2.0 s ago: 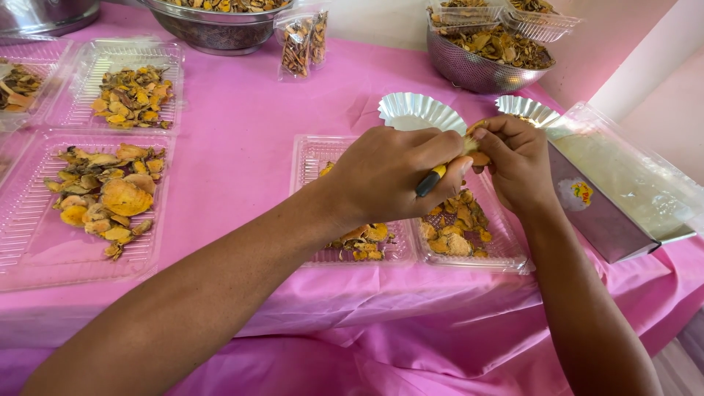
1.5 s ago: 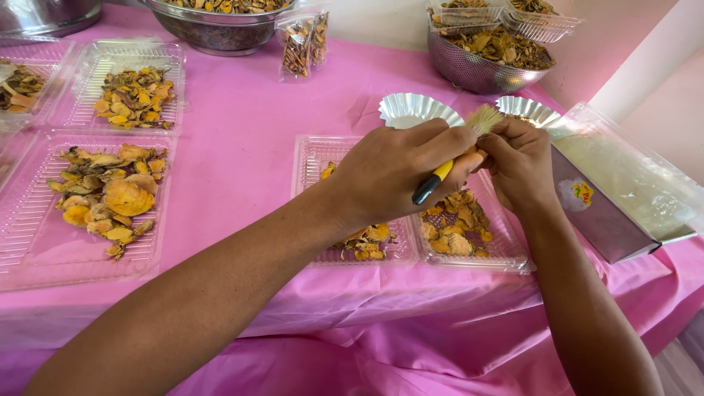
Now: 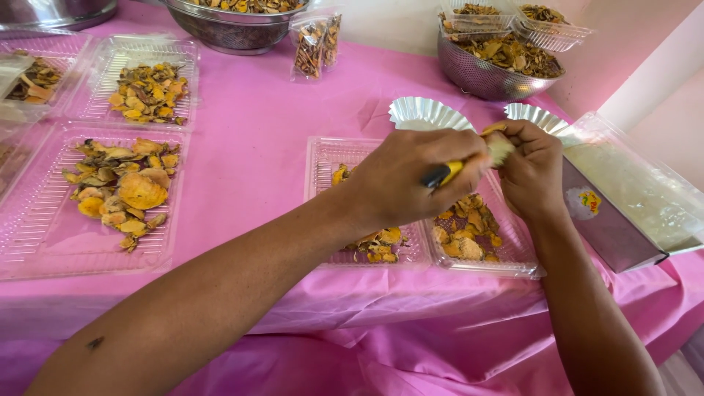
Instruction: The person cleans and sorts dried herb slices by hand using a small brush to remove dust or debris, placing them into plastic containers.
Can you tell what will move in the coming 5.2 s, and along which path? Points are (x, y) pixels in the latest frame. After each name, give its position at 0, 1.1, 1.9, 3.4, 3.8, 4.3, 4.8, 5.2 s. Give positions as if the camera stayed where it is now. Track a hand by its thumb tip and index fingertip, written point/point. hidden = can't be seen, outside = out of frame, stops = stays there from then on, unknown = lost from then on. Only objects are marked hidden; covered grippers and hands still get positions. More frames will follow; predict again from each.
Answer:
small yellow and black paintbrush: (464, 163) (450, 144) (452, 145) (426, 126) (416, 128) (420, 140) (427, 151) (428, 155)
dried orange herb slice: hidden (482, 161) (487, 143) (483, 133) hidden hidden hidden hidden
left hand: (484, 164)/(481, 169) (474, 136)/(465, 143) (467, 137)/(465, 147) (431, 108)/(435, 129) (429, 120)/(423, 132) (435, 132)/(429, 146) (444, 143)/(440, 154) (438, 151)/(429, 161)
right hand: (489, 131)/(487, 129) (486, 141)/(487, 143) (483, 145)/(480, 136) (485, 135)/(483, 129) (457, 134)/(456, 121) (429, 190)/(428, 181) (450, 170)/(447, 163) (453, 157)/(442, 152)

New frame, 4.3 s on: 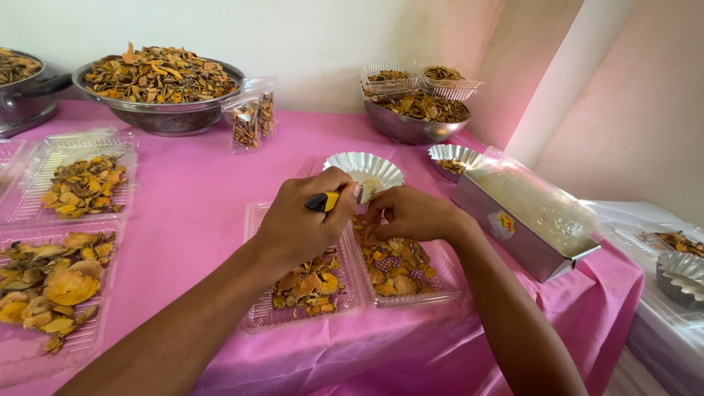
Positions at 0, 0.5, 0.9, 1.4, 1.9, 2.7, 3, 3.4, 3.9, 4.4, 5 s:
small yellow and black paintbrush: (343, 197) (351, 206) (355, 208) (357, 203) (353, 193) (335, 167) (334, 167) (345, 190) (349, 187) (326, 163) (323, 161)
round dried orange herb slice: hidden (386, 216) (384, 206) (394, 191) (386, 183) (382, 186) (384, 201) (388, 214) (395, 211) (390, 207) (390, 204)
left hand: (355, 189)/(353, 200) (363, 197)/(363, 207) (362, 203)/(358, 213) (369, 197)/(371, 203) (363, 189)/(362, 196) (343, 164)/(350, 172) (339, 154)/(348, 168) (352, 180)/(348, 197) (358, 177)/(358, 194) (331, 153)/(341, 168) (328, 147)/(334, 163)
right hand: (370, 236)/(370, 228) (388, 214)/(386, 208) (388, 203)/(379, 200) (394, 188)/(386, 183) (399, 180)/(394, 176) (395, 193)/(392, 185) (396, 209)/(390, 210) (405, 222)/(398, 227) (404, 218)/(400, 224) (406, 223)/(400, 226) (406, 226)/(399, 227)

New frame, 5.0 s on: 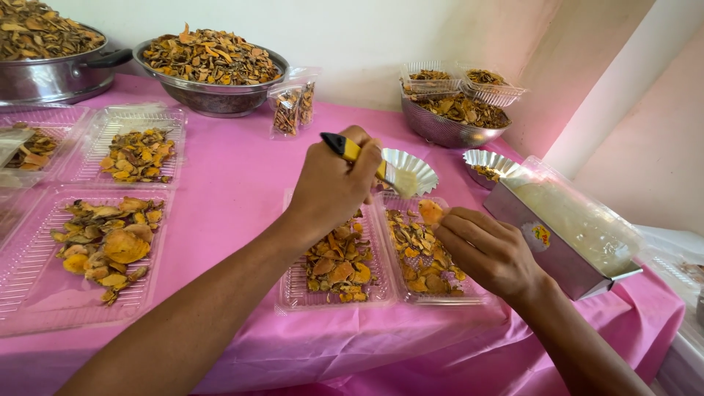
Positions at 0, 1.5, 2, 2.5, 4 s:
small yellow and black paintbrush: (370, 162) (372, 166) (378, 172) (361, 155) (387, 191)
round dried orange herb slice: (431, 211) (446, 197) (451, 199) (440, 172) hidden
left hand: (377, 148)/(380, 164) (379, 150)/(385, 167) (386, 156)/(391, 173) (366, 134)/(374, 153) (400, 179)/(396, 195)
right hand: (446, 236)/(438, 236) (466, 199)/(462, 191) (471, 201)/(465, 196) (447, 172)/(450, 165) (432, 284)/(430, 277)

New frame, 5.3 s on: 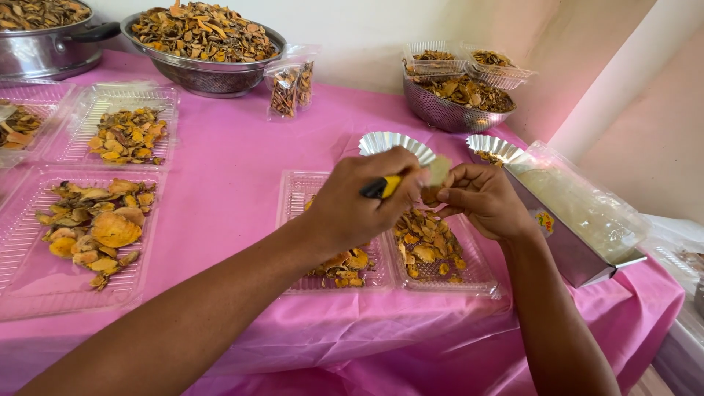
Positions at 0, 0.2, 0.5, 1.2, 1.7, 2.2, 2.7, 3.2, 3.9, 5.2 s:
small yellow and black paintbrush: (405, 181) (400, 188) (411, 192) (399, 174) (405, 181) (406, 186) (401, 197) (408, 183) (395, 180) (416, 208)
dried tan-orange herb slice: (432, 194) (431, 184) (437, 178) (452, 177) (445, 181) (448, 179) (445, 179) (446, 178) hidden hidden
oval dried orange herb slice: (425, 253) (425, 253) (425, 253) (425, 253) (425, 253) (425, 253) (425, 253) (425, 253) (425, 253) (444, 228)
left hand: (423, 176)/(419, 183) (421, 179)/(412, 192) (428, 189)/(419, 201) (416, 164)/(409, 177) (419, 173)/(412, 182) (420, 174)/(409, 190) (418, 186)/(403, 199) (418, 179)/(411, 195) (411, 176)/(400, 186) (433, 202)/(426, 211)
right hand: (439, 195)/(441, 190) (441, 192)/(442, 188) (448, 185)/(448, 184) (459, 179)/(454, 176) (453, 185)/(450, 170) (459, 180)/(445, 167) (455, 186)/(445, 163) (447, 187)/(442, 162) (445, 229)/(436, 229) (430, 233)/(434, 192)

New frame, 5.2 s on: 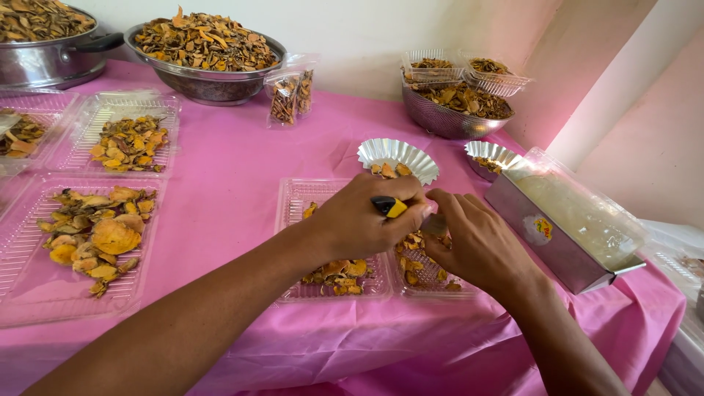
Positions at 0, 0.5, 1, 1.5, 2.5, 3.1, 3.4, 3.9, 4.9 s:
small yellow and black paintbrush: (409, 215) (395, 194) (395, 193) (409, 191) (391, 182) (395, 188) (397, 191) (395, 196) (401, 198)
oval dried orange herb slice: (438, 234) (434, 223) (431, 218) (445, 195) (451, 148) hidden hidden hidden hidden
small dried herb slice: hidden hidden hidden hidden hidden hidden hidden (422, 230) (450, 209)
left hand: (426, 208)/(419, 217) (410, 184)/(398, 199) (407, 182)/(400, 194) (425, 187)/(423, 192) (407, 176)/(396, 187) (409, 177)/(398, 187) (411, 182)/(400, 191) stops
right hand: (425, 238)/(429, 198) (432, 234)/(435, 194) (427, 227)/(432, 191) (458, 192)/(440, 192) (443, 170)/(448, 134) (405, 272)/(399, 254) (400, 278)/(396, 261) (429, 236)/(419, 228) (463, 198)/(458, 194)

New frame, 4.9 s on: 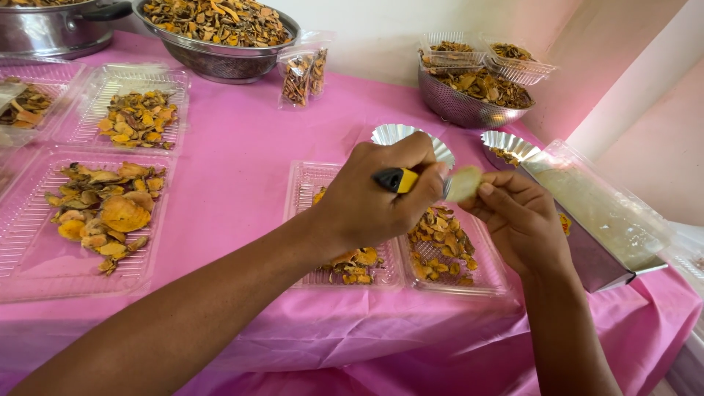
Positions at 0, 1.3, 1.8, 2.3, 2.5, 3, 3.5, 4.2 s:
small yellow and black paintbrush: (427, 184) (420, 173) (420, 180) (424, 185) (425, 187) (427, 190) (429, 202) (417, 170)
small dried herb fragment: hidden hidden hidden hidden hidden (444, 223) (452, 203) (458, 199)
left hand: (445, 166)/(428, 180) (437, 160)/(425, 171) (436, 171)/(417, 173) (444, 175)/(433, 182) (447, 176)/(432, 184) (448, 178)/(437, 186) (447, 191)/(435, 204) (439, 164)/(425, 175)
right hand: (483, 188)/(478, 183) (451, 225)/(442, 216) (453, 240)/(447, 238) (441, 234)/(444, 232) (448, 228)/(448, 224) (448, 227)/(440, 221) (464, 191)/(459, 185) (470, 194)/(466, 187)

